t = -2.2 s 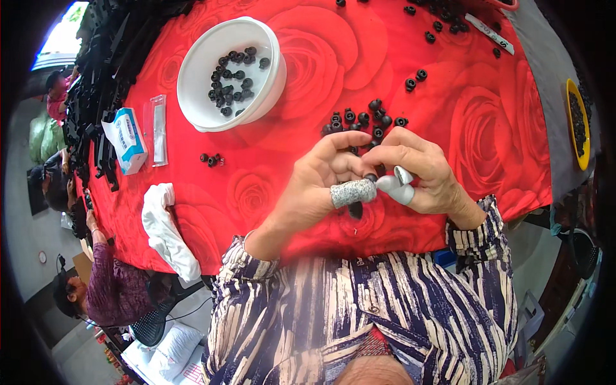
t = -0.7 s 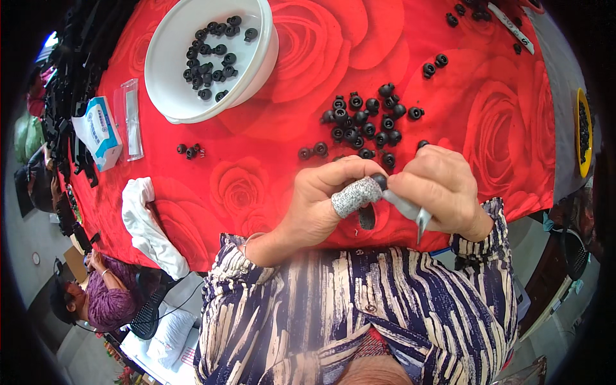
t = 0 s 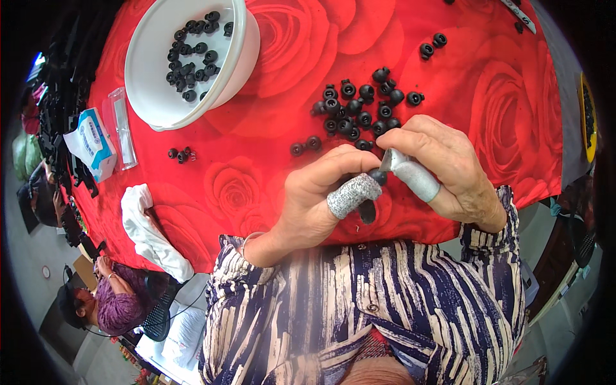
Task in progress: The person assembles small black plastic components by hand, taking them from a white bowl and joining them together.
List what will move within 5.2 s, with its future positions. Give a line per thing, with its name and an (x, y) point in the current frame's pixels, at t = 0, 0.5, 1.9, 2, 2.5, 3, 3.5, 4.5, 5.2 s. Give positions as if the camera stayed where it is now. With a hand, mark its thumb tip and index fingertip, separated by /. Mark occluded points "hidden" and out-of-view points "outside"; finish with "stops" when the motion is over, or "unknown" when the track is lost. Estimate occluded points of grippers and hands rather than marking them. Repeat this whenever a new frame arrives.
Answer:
small metal blade: (388, 161) (388, 165) (416, 225) (433, 225) (445, 128) (409, 177) (426, 197) (399, 159) (396, 166)
round black plastic component: (427, 136) (427, 136) (427, 136) (427, 136) (422, 134) (392, 160) (390, 182) stops
left hand: (373, 189)/(382, 167) (371, 187)/(382, 167) (365, 185)/(382, 170) (363, 187)/(375, 167) (171, 92)/(143, 69) (379, 172)/(377, 150) (378, 183)/(390, 175) (381, 185)/(392, 163) (378, 185)/(392, 166)
right hand: (398, 169)/(387, 140) (397, 171)/(391, 149) (395, 191)/(395, 175) (405, 190)/(407, 178) (435, 135)/(440, 120) (403, 171)/(405, 156) (391, 199)/(390, 174) (407, 170)/(399, 146) (403, 175)/(399, 158)

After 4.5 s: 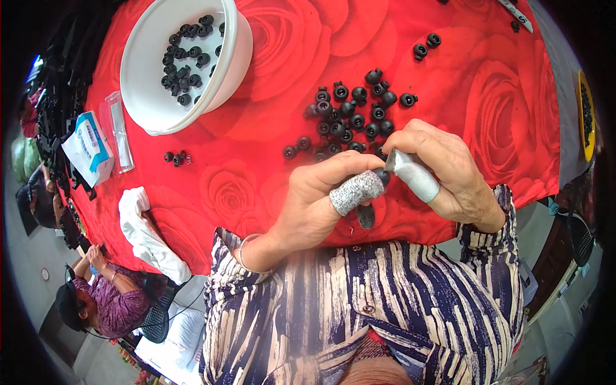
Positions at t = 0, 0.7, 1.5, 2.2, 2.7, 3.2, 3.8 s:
small metal blade: (391, 161) (387, 167) (425, 168) (418, 223) (406, 116) (417, 175) (429, 177)
round black plastic component: (382, 177) (382, 181) (362, 164) (377, 183) (185, 81) hidden hidden
round black plastic component: (408, 100) (408, 100) (408, 100) (408, 100) (397, 99) (390, 145) (387, 164)
left hand: (373, 187)/(384, 165) (370, 187)/(384, 167) (349, 172)/(368, 153) (362, 189)/(376, 169) (170, 108)/(137, 83) (371, 162)/(370, 137) (368, 170)/(379, 148)
right hand: (399, 172)/(391, 148) (395, 176)/(391, 159) (405, 190)/(401, 154) (387, 190)/(396, 176) (410, 111)/(412, 98) (398, 150)/(407, 135) (388, 176)/(390, 151)

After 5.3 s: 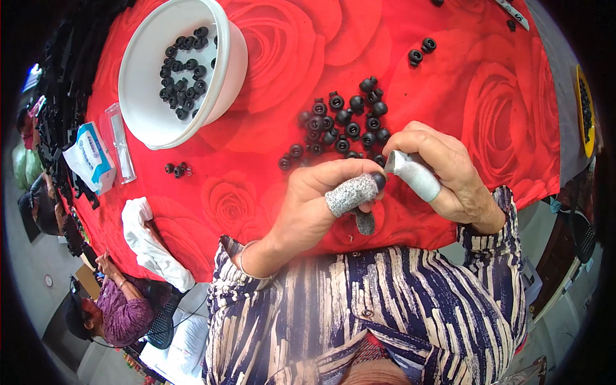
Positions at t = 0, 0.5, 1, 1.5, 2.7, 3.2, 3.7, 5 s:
small metal blade: (392, 162) (387, 169) (386, 176) (381, 219) (419, 232) (389, 169) (386, 199) (390, 172)
round black plastic component: (377, 180) (381, 183) (381, 187) (355, 160) (384, 185) (379, 183) (368, 170) (381, 182)
left hand: (363, 185)/(379, 167) (368, 189)/(381, 167) (367, 193)/(382, 171) (347, 172)/(363, 152) (365, 190)/(384, 173) (364, 190)/(380, 168) (361, 182)/(372, 161) (372, 193)/(383, 171)
right hand: (399, 173)/(393, 152) (394, 172)/(393, 159) (393, 184)/(393, 165) (388, 208)/(387, 191) (400, 205)/(396, 185) (396, 173)/(392, 154) (392, 189)/(390, 174) (392, 170)/(395, 160)

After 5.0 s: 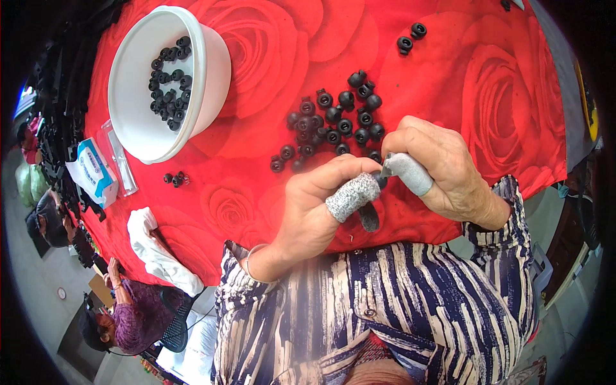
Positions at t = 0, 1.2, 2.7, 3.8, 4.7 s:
small metal blade: (387, 168) (385, 170) (388, 182) (401, 199) (434, 218)
round black plastic component: (378, 180) (379, 180) (383, 189) (386, 198) (383, 173)
left hand: (369, 191)/(379, 168) (366, 193)/(378, 166) (361, 196)/(380, 168) (363, 198)/(384, 180) (374, 192)/(379, 161)
right hand: (389, 167)/(392, 156) (389, 166)/(396, 159) (389, 171)/(394, 166) (400, 196)/(405, 184) (402, 188)/(408, 166)

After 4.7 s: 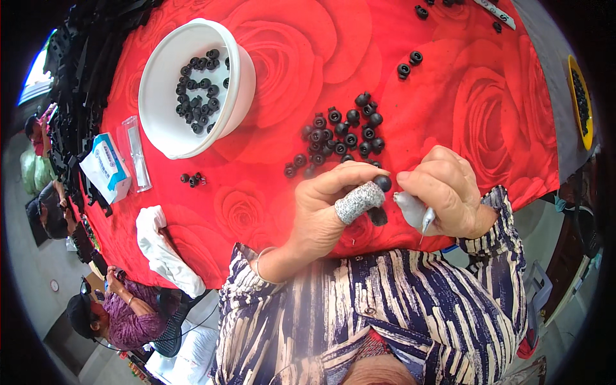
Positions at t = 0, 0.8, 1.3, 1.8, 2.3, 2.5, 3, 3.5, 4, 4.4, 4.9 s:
small metal blade: (426, 221) (429, 203) (419, 202) (432, 193) (412, 205) (410, 221) (410, 218) (418, 235) (394, 176) (385, 177) (386, 179)
round black plastic component: (382, 183) (200, 125) hidden hidden hidden hidden hidden hidden hidden hidden hidden
round black plastic component: (318, 136) (318, 136) (322, 137) (358, 170) (376, 192) (380, 197) (379, 191) (380, 194) (374, 189) (377, 190) (379, 190)
left hand: (374, 200)/(379, 173) (216, 138)/(188, 123) (319, 145)/(312, 123) (345, 174)/(357, 155) (361, 191)/(373, 174) (367, 201)/(380, 186) (367, 194)/(377, 181) (369, 200)/(383, 188) (362, 196)/(376, 178) (368, 200)/(379, 178) (369, 200)/(378, 178)
right hand: (398, 196)/(403, 175) (404, 179)/(402, 156) (400, 179)/(396, 155) (391, 187)/(396, 156) (381, 202)/(370, 177) (389, 202)/(377, 181) (388, 201)/(380, 179) (392, 206)/(389, 187) (398, 189)/(387, 165) (391, 184)/(386, 167) (392, 188)/(388, 170)

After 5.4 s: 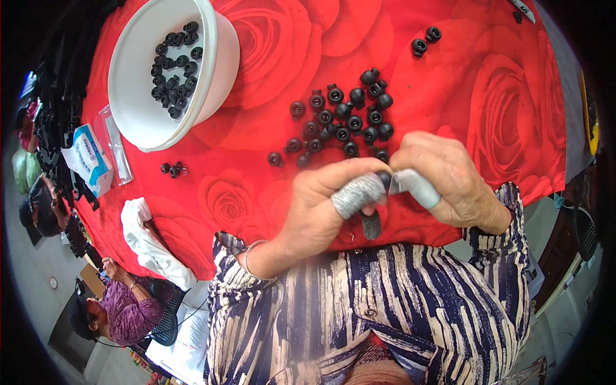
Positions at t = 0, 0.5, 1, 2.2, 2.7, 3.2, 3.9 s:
small metal blade: (396, 183) (414, 198) (424, 226) (395, 164) (421, 156) (418, 196) (426, 203)
round black plastic component: (383, 180) (390, 179) (389, 180) (385, 176) (380, 176) (395, 193) (394, 188)
left hand: (369, 183)/(384, 161) (368, 183)/(386, 161) (375, 186)/(390, 166) (374, 190)/(385, 163) (367, 184)/(382, 164) (373, 194)/(394, 185) (375, 190)/(395, 186)
right hand: (398, 188)/(398, 174) (392, 194)/(390, 162) (405, 194)/(401, 176) (400, 178)/(396, 153) (409, 173)/(404, 141) (393, 209)/(393, 184) (391, 205)/(396, 181)

